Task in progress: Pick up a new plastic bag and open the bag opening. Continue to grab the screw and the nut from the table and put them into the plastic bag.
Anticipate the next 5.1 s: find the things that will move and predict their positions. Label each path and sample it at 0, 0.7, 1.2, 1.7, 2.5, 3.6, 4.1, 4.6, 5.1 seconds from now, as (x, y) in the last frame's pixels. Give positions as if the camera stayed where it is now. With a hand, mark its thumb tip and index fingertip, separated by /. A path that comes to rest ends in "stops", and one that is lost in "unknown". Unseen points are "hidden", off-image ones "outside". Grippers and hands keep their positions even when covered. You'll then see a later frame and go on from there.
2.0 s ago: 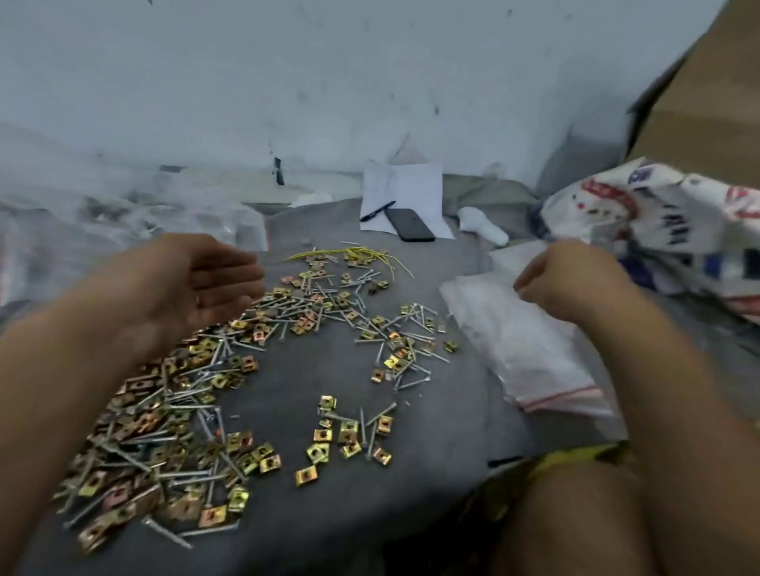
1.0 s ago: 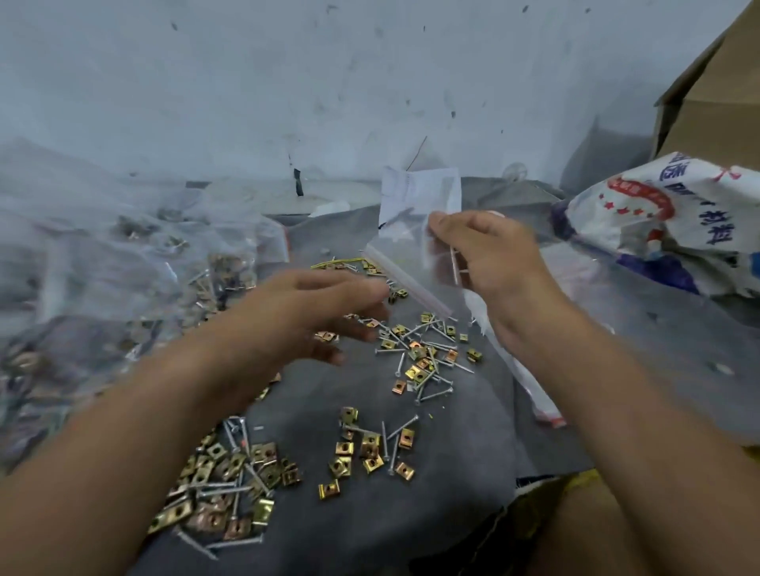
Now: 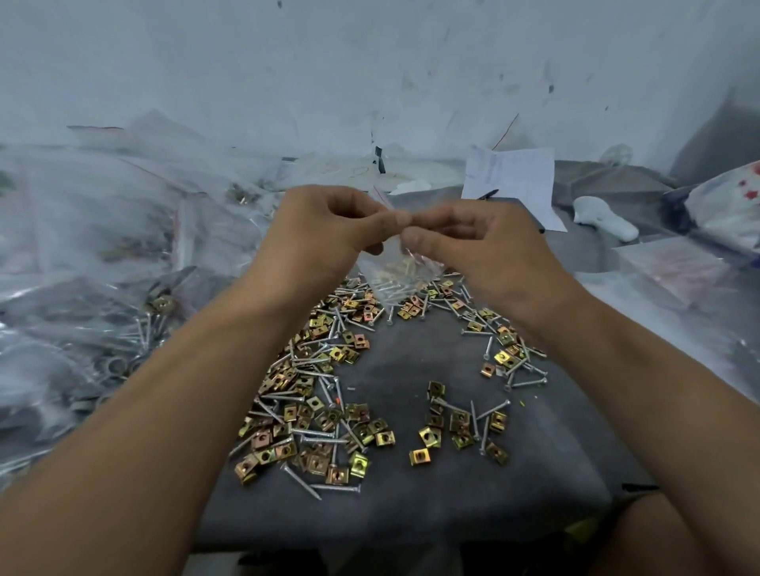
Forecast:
clear zip bag with red strip: (395, 255) (387, 253) (337, 242) (336, 243) (346, 246) (399, 258) (394, 267) (351, 250) (347, 251)
brass clip nut: hidden hidden hidden hidden (423, 317) (428, 228) (394, 243) (363, 256) (360, 255)
left hand: (406, 213)/(392, 233) (387, 237)/(371, 217) (303, 190)/(305, 218) (303, 197)/(308, 221) (317, 199)/(331, 220) (387, 222)/(394, 231) (386, 225)/(403, 230) (324, 204)/(331, 220) (315, 201)/(318, 220)
right hand: (411, 240)/(407, 227) (419, 253)/(414, 242) (408, 306)/(404, 300) (421, 319)/(413, 308) (420, 325)/(410, 309) (430, 245)/(432, 232) (404, 243)/(411, 238) (407, 310)/(412, 305) (424, 302)/(430, 302)

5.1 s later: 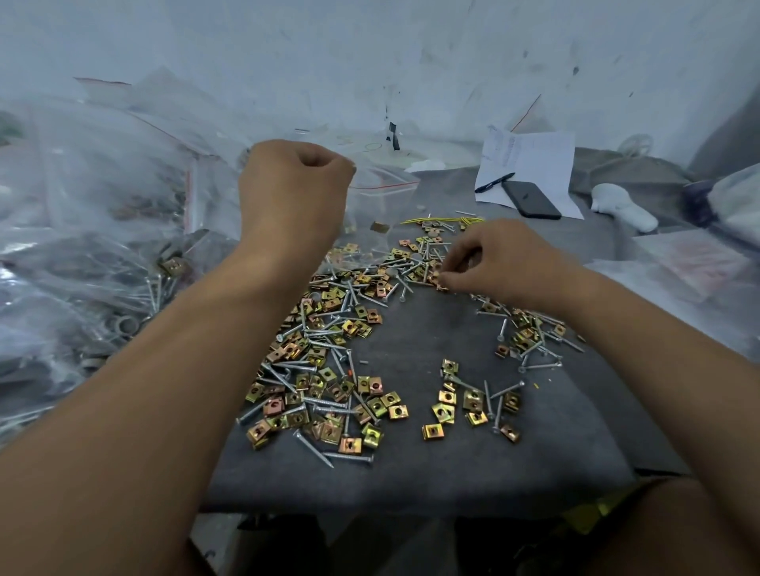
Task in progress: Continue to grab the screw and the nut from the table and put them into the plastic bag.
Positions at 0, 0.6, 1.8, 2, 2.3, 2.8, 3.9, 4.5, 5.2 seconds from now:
clear zip bag with red strip: (368, 220) (371, 223) (410, 232) (408, 242) (416, 229) (370, 222) (362, 226) stops
brass clip nut: hidden (441, 285) (443, 203) (437, 214) hidden hidden hidden hidden hidden
brass clip nut: (449, 367) (449, 367) (449, 367) (449, 367) (449, 367) (449, 367) (445, 363) (448, 363) (433, 341)
left hand: (335, 166)/(336, 188) (339, 167)/(337, 191) (404, 190)/(423, 198) (413, 194)/(430, 206) (394, 188)/(415, 196) (339, 163)/(360, 173) (340, 160)/(346, 174) stops
right hand: (440, 280)/(445, 280) (440, 290)/(440, 282) (448, 215)/(447, 205) (442, 224)/(445, 219) (447, 191)/(444, 184) (438, 277)/(436, 274) (452, 364)/(441, 355) (449, 373)/(453, 361) (437, 324)/(450, 326)

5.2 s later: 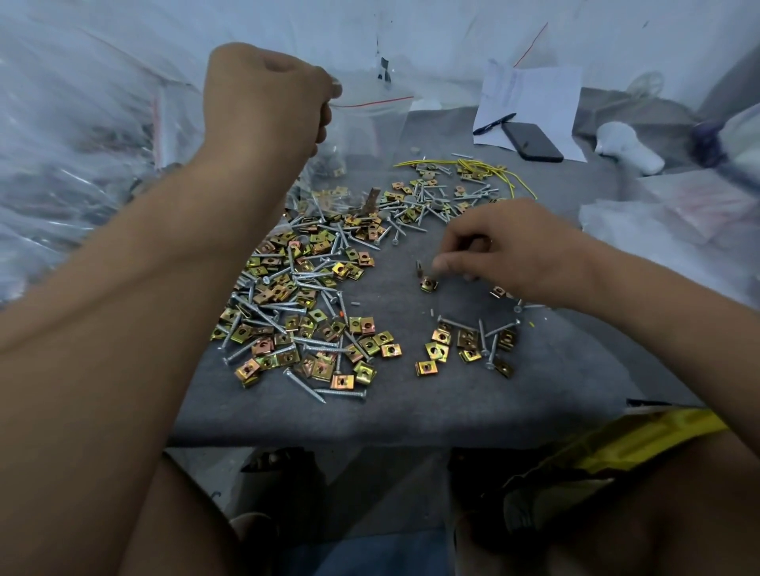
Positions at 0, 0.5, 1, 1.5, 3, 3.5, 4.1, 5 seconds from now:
clear zip bag with red strip: (354, 160) (357, 162) (354, 158) (388, 150) (354, 153) (376, 149) (397, 159) (355, 149)
silver screw: hidden hidden hidden hidden (448, 221) (469, 114) (411, 139) hidden
left hand: (323, 83)/(334, 98) (327, 86)/(345, 101) (324, 85)/(345, 98) (368, 94)/(388, 105) (319, 81)/(341, 94) (353, 91)/(374, 102) (393, 108)/(416, 116) (320, 81)/(330, 112)
right hand: (431, 264)/(445, 267) (432, 290)/(420, 275) (443, 293)/(430, 283) (452, 142)/(467, 116) (457, 220)/(460, 221) (472, 125)/(462, 136) (416, 144)/(421, 135) (422, 220)/(436, 216)

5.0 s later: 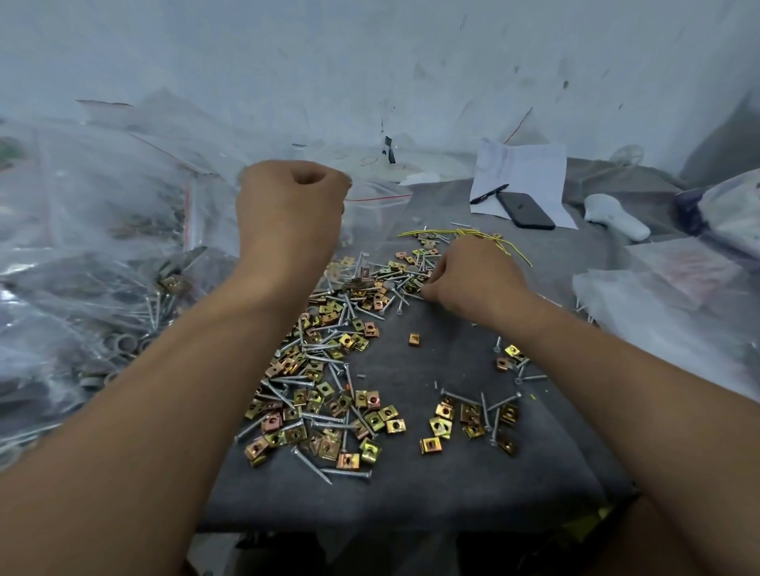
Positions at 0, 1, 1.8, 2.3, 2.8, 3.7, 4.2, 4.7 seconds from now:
clear zip bag with red strip: (362, 235) (393, 240) (359, 239) (362, 241) (365, 239) (361, 231) (387, 227) (387, 241)
silver screw: (417, 296) (402, 215) hidden hidden hidden hidden hidden hidden
silver screws: hidden hidden hidden hidden (391, 302) (401, 248) (409, 207) hidden
left hand: (333, 183)/(341, 205) (384, 194)/(411, 195) (335, 175)/(342, 183) (338, 177)/(341, 186) (338, 178)/(343, 205) (336, 185)/(359, 191) (364, 189)/(389, 188) (376, 193)/(400, 195)
right hand: (424, 290)/(438, 285) (408, 216)/(408, 215) (426, 300)/(435, 302) (411, 301)/(419, 308) (393, 297)/(413, 299) (411, 287)/(431, 289) (427, 216)/(425, 213) (404, 217)/(406, 203)

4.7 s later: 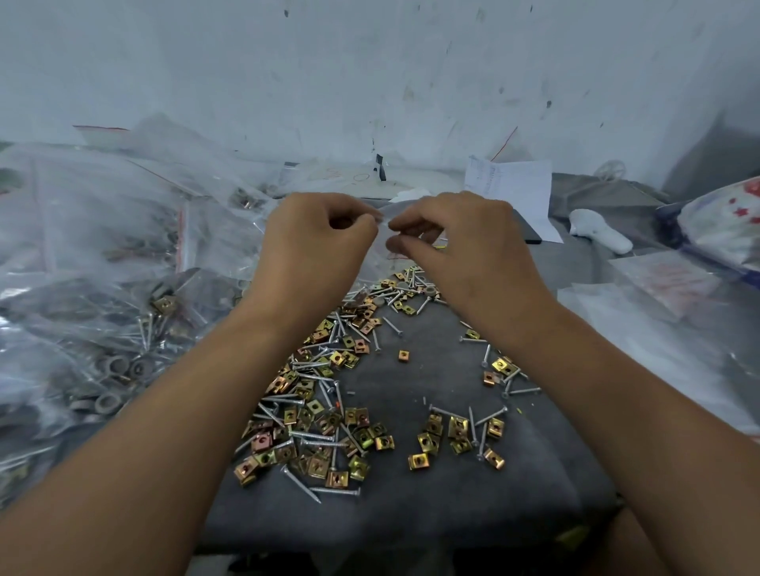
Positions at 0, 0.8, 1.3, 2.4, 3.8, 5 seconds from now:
clear zip bag with red strip: (374, 261) (289, 254) (286, 257) (298, 225) (267, 249) (366, 276)
left hand: (363, 216)/(386, 217) (252, 162)/(274, 170) (255, 168)/(266, 187) (275, 160)/(288, 159) (218, 177)/(231, 169) (347, 221)/(369, 224)
right hand: (390, 238)/(392, 224) (411, 275)/(398, 272) (404, 271)/(412, 266) (338, 290)/(318, 276) (375, 300)/(373, 294) (375, 250)/(386, 226)

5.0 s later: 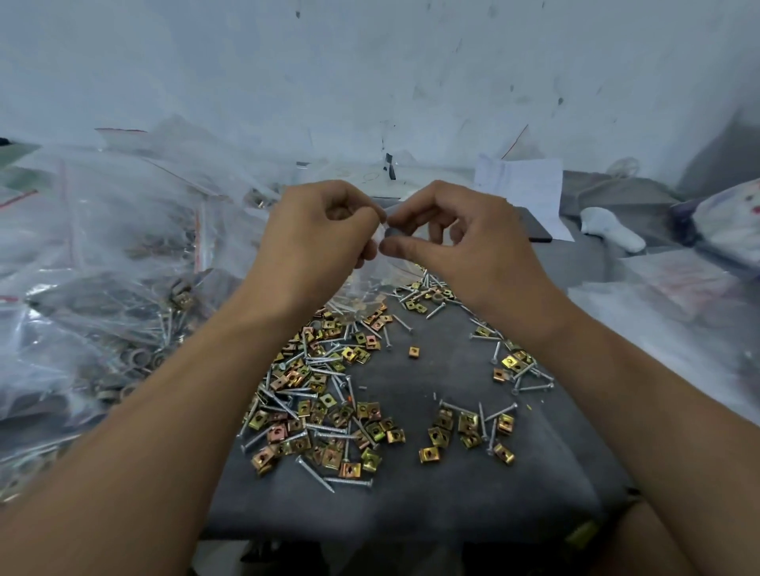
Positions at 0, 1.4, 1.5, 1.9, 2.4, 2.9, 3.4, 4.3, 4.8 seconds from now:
clear zip bag with red strip: (378, 273) (288, 259) (287, 260) (287, 260) (293, 261) (293, 261) (297, 262) (287, 250) (270, 266)
left hand: (360, 220)/(381, 222) (244, 175)/(262, 181) (242, 174)/(261, 181) (244, 179)/(266, 178) (251, 177)/(271, 179) (250, 180)/(272, 180) (254, 182)/(277, 183) (260, 172)/(276, 165) (255, 221)/(238, 217)
right hand: (387, 248)/(398, 225) (373, 290)/(368, 285) (376, 288)/(367, 283) (378, 291)/(380, 290) (392, 270)/(382, 271) (390, 277)/(383, 267) (390, 287)/(385, 284) (374, 282)/(362, 273) (370, 289)/(360, 286)

